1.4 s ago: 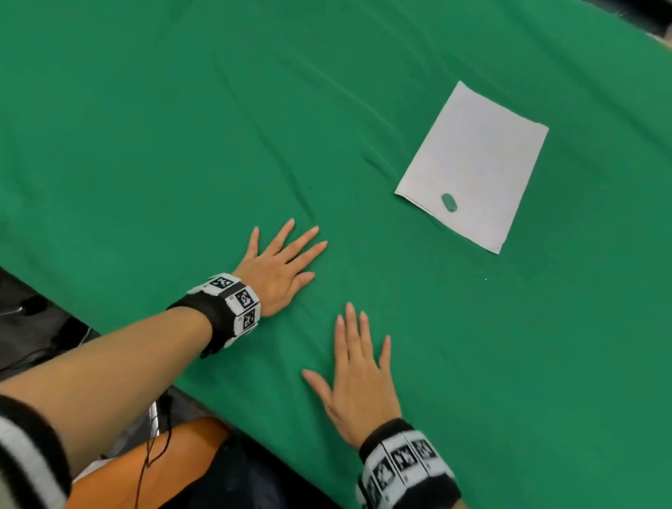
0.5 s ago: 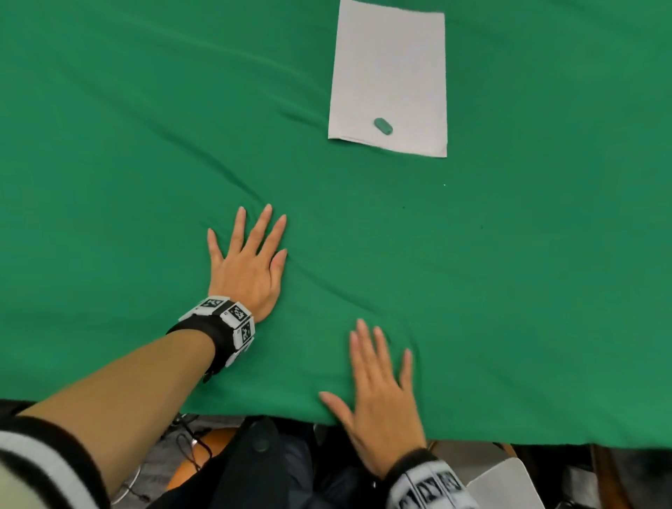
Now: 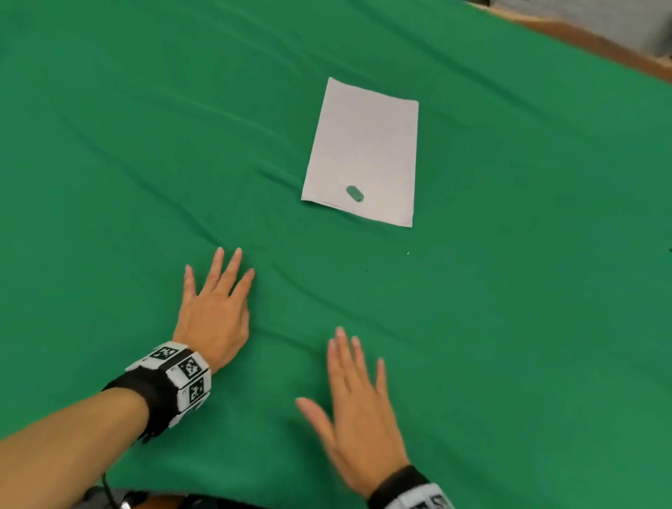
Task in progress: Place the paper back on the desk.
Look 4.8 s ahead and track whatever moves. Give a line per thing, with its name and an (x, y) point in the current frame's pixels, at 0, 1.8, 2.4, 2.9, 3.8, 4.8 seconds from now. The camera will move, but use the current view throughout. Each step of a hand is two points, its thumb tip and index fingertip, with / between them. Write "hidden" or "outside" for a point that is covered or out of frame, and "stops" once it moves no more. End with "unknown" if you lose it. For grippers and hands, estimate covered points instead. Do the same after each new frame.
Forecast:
left hand: (245, 302)/(251, 272) (421, 252)/(455, 242) (427, 273)/(449, 259) (425, 265)/(452, 244) (460, 272)/(479, 260) (435, 258)/(452, 246)
right hand: (300, 397)/(332, 342) (391, 294)/(404, 264) (406, 356)/(418, 312) (360, 410)/(354, 343) (423, 376)/(442, 328) (376, 407)/(378, 343)

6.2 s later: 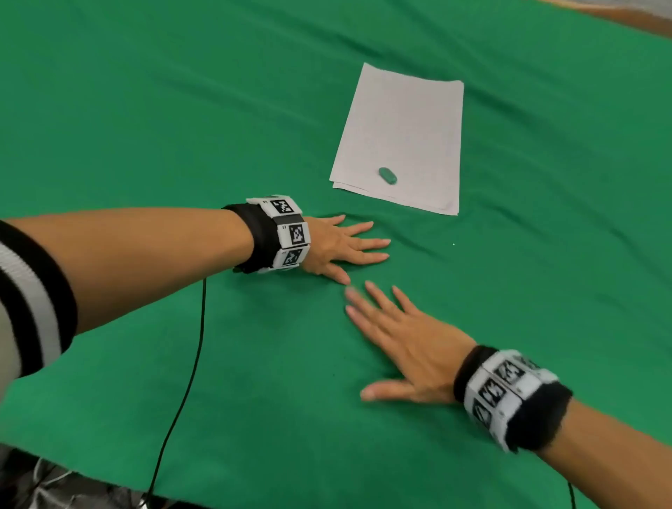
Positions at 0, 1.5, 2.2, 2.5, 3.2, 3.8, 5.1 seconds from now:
left hand: (350, 282)/(383, 254) (349, 288)/(386, 255) (416, 325)/(444, 300) (419, 326)/(444, 301) outside outside outside
right hand: (365, 396)/(353, 313) outside/(364, 429) outside/(390, 419) outside/(440, 433) outside outside outside

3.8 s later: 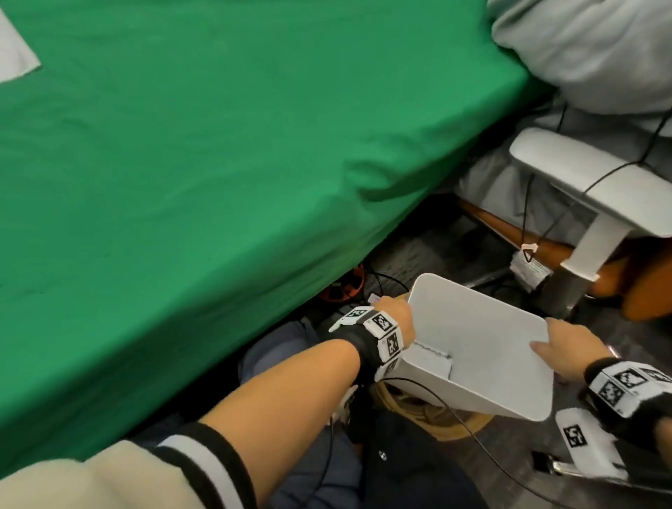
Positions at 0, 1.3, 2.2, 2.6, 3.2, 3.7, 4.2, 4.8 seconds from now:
white plastic waste bin: (475, 349) outside (83, 495) (93, 496) (111, 485) (115, 483) (122, 493) (152, 471)
left hand: (398, 328)/(402, 325) outside/(85, 504) outside outside outside outside outside outside/(92, 493)
right hand: (533, 341)/(542, 334) (161, 379)/(225, 355) outside outside (6, 500)/outside outside outside (87, 257)/(142, 157)

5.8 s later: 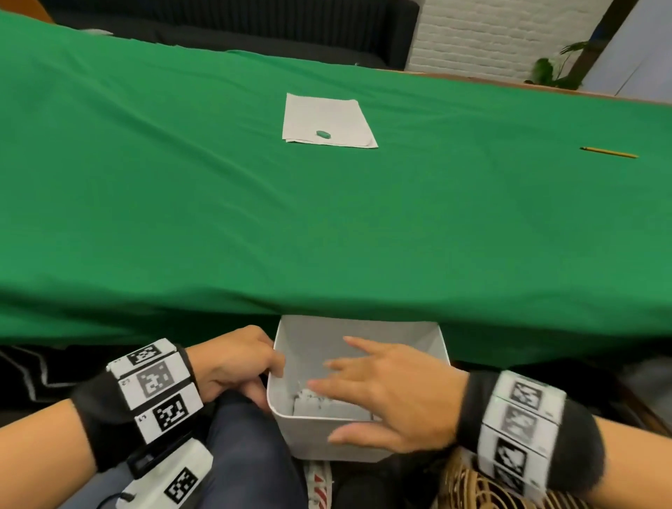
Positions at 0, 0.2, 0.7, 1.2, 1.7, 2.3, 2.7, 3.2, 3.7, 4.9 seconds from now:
white paper sheets: (327, 121) (327, 121) (327, 121) (327, 121) (327, 121) (327, 121) (327, 121) (327, 121) (327, 121) (336, 158)
white plastic waste bin: (352, 386) (367, 387) (522, 447) outside outside outside outside outside hidden hidden
left hand: (276, 376)/(291, 380) (285, 377)/(299, 381) (418, 401)/(421, 411) (591, 437)/(577, 447) outside (556, 459)/(555, 465) (569, 411)/(556, 409) (430, 207)/(418, 216) (296, 142)/(281, 147) (287, 153)/(277, 156)
right hand: (331, 429)/(313, 382) (414, 381)/(407, 359) (610, 446)/(617, 380) outside outside outside (601, 474)/(603, 452) (431, 256)/(431, 246) (364, 176)/(370, 181) (372, 169)/(378, 156)

